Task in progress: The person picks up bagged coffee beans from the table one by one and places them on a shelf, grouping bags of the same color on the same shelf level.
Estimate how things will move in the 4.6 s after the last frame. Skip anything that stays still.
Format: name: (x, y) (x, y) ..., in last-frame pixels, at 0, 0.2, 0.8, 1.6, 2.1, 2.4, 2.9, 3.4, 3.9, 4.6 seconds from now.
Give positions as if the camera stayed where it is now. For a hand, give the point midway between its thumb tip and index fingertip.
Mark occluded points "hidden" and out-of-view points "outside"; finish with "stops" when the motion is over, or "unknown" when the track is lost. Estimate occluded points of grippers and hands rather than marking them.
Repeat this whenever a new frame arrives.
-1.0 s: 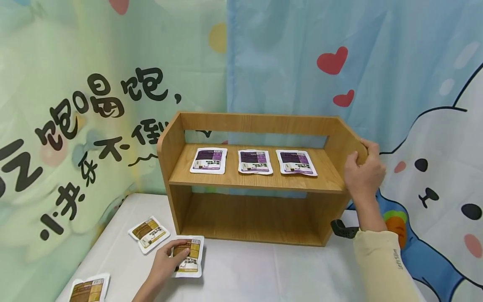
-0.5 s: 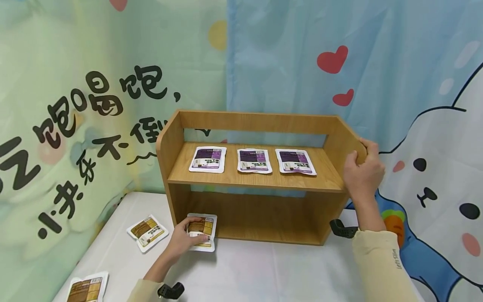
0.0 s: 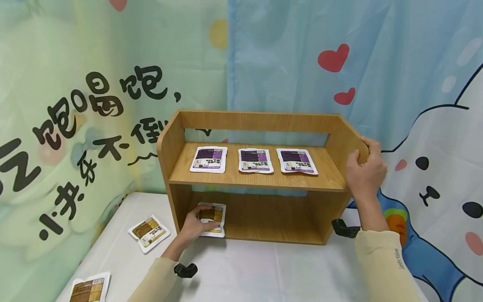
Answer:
yellow-brown coffee bean bag: (211, 220) (214, 214) (215, 208) (212, 209) stops
left hand: (233, 210) (235, 206) (237, 200) (233, 201) (231, 202) (231, 202) (230, 202) (222, 214) (205, 231) (170, 225)

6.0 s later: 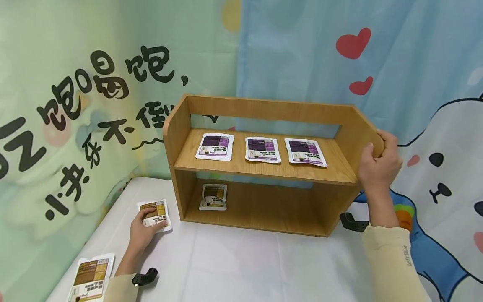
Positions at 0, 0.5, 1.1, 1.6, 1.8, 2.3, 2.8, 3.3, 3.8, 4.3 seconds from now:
yellow-brown coffee bean bag: (155, 216) (156, 223) (184, 231) (213, 222) (225, 217) (243, 208) (248, 201) (253, 200) stops
left hand: (182, 212) (184, 220) (209, 228) (237, 220) (247, 216) (264, 206) (270, 199) (274, 199) stops

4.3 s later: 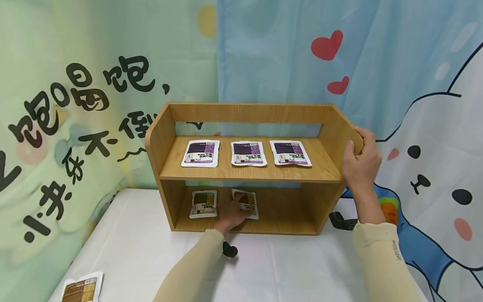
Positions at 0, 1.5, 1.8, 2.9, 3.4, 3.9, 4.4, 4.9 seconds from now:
yellow-brown coffee bean bag: (81, 293) (81, 293) (81, 293) hidden hidden (111, 274) (149, 249) (188, 247)
left hand: (265, 199) (253, 213) (229, 227) unknown

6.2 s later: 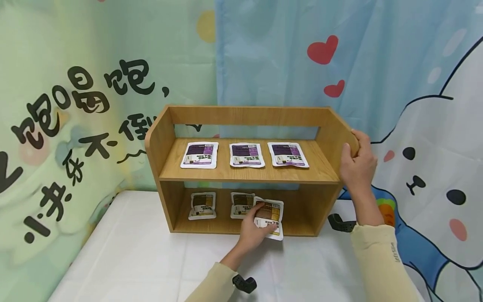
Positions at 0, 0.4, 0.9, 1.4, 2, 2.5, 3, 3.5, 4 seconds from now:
yellow-brown coffee bean bag: (268, 218) (278, 209) (282, 202) (283, 207) stops
left hand: (285, 208) (293, 199) (297, 196) (298, 200) (298, 205) (298, 205) (297, 205) (299, 210) unknown

